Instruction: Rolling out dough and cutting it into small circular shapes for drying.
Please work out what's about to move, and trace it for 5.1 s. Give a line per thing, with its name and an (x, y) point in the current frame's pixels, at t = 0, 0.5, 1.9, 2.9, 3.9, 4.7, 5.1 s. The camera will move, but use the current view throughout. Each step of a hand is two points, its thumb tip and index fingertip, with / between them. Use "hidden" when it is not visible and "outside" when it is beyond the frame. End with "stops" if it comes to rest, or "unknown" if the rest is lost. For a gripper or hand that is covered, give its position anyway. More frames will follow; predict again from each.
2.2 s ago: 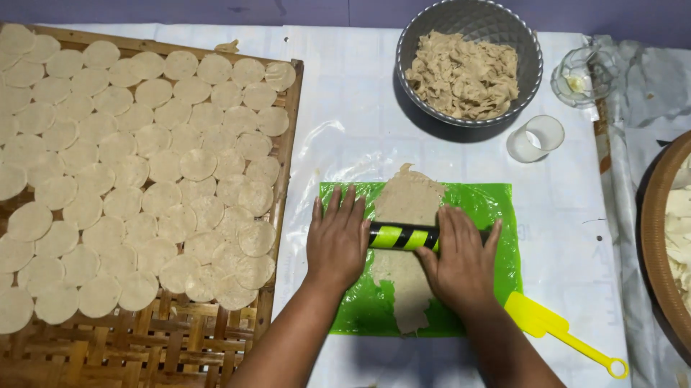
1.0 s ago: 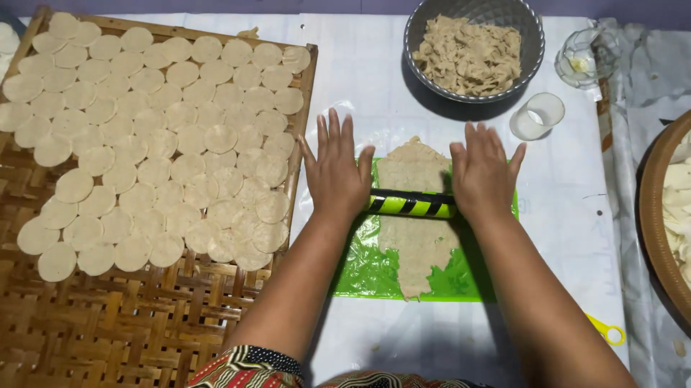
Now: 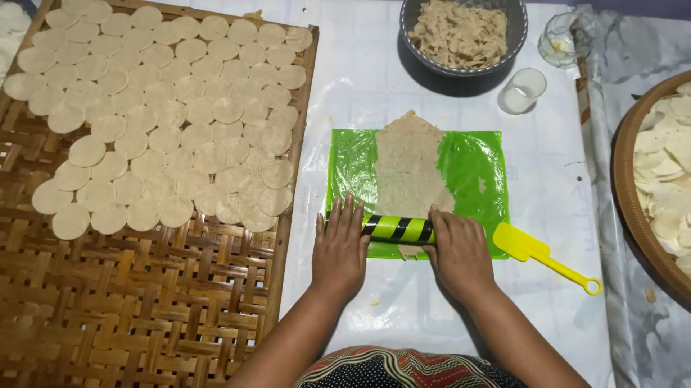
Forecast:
green and black striped rolling pin: (396, 228) (476, 169) (403, 184) (405, 205) (406, 199) (401, 254) (406, 204)
flattened dough sheet: (411, 183) (412, 179) (407, 156) (406, 177) (407, 178) (405, 186) (407, 181)
left hand: (367, 233)/(360, 203) (411, 255)/(406, 237) (373, 142)/(363, 114) (376, 200)/(365, 173) (372, 146)/(356, 119) (361, 264)/(366, 236) (377, 211)/(369, 182)
right hand: (425, 245)/(433, 207) (489, 229)/(510, 202) (428, 145)/(441, 127) (425, 210)/(448, 183) (440, 148)/(454, 128) (433, 269)/(447, 232) (427, 219)/(450, 188)

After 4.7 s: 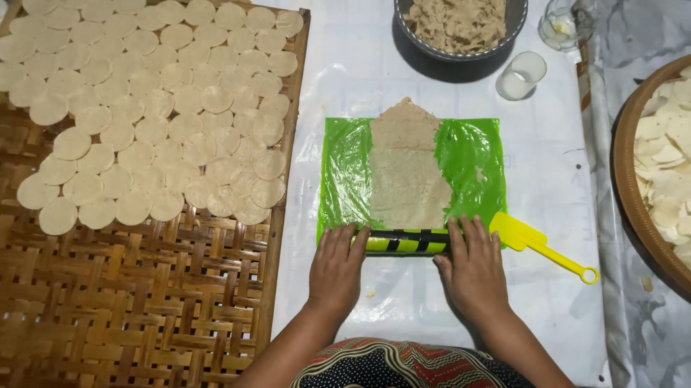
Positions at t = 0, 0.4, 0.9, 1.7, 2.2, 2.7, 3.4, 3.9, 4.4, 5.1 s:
green and black striped rolling pin: (404, 241) (408, 190) (410, 129) (412, 96) (429, 117) (412, 150) (421, 156) (410, 181) (406, 264) (381, 284)
yellow plastic spatula: (541, 247) (541, 247) hidden hidden (551, 243) (456, 101) (504, 112) (442, 81) (436, 109) (515, 205)
small dough scrap: hidden hidden hidden hidden hidden hidden (418, 102) (413, 101) (399, 131) (371, 204)
left hand: (363, 253)/(368, 224) (379, 198)/(370, 169) (389, 76)/(370, 55) (381, 66)/(370, 54) (395, 113)/(380, 80) (381, 166)/(385, 142) (394, 176)/(386, 145) (381, 198)/(374, 168) (364, 277)/(362, 248) (343, 302)/(338, 274)
right hand: (436, 256)/(450, 218) (430, 205)/(453, 173) (435, 87)/(445, 83) (456, 75)/(464, 54) (539, 251)/(549, 244) (429, 108)/(429, 106) (482, 114)/(475, 110) (437, 104)/(444, 102) (426, 129)/(412, 117) (462, 200)/(498, 180)

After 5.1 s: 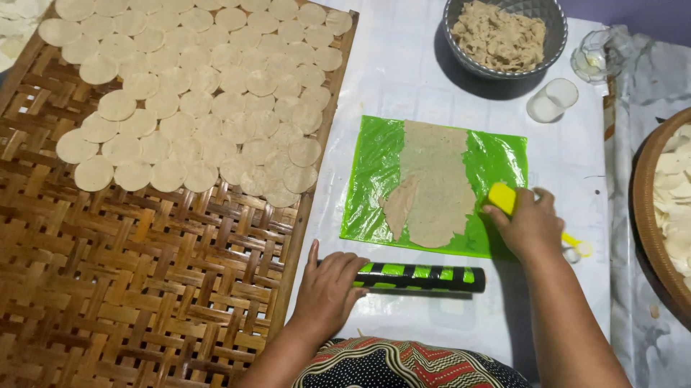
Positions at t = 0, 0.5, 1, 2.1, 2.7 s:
green and black striped rolling pin: (404, 276) (412, 221) (417, 168) (411, 242) (419, 182)
yellow plastic spatula: (534, 218) (560, 231) stops
flattened dough sheet: (434, 184) (434, 184) (427, 196) (431, 189) (427, 175)
left hand: (364, 290)/(363, 262) (385, 228)/(387, 195) (398, 108)/(389, 89) (366, 254)/(367, 229) (389, 184)/(380, 155)
right hand: (485, 207)/(520, 192) (430, 240)/(443, 205) (445, 117)/(458, 99) (447, 260)/(452, 229) (436, 194)/(453, 171)

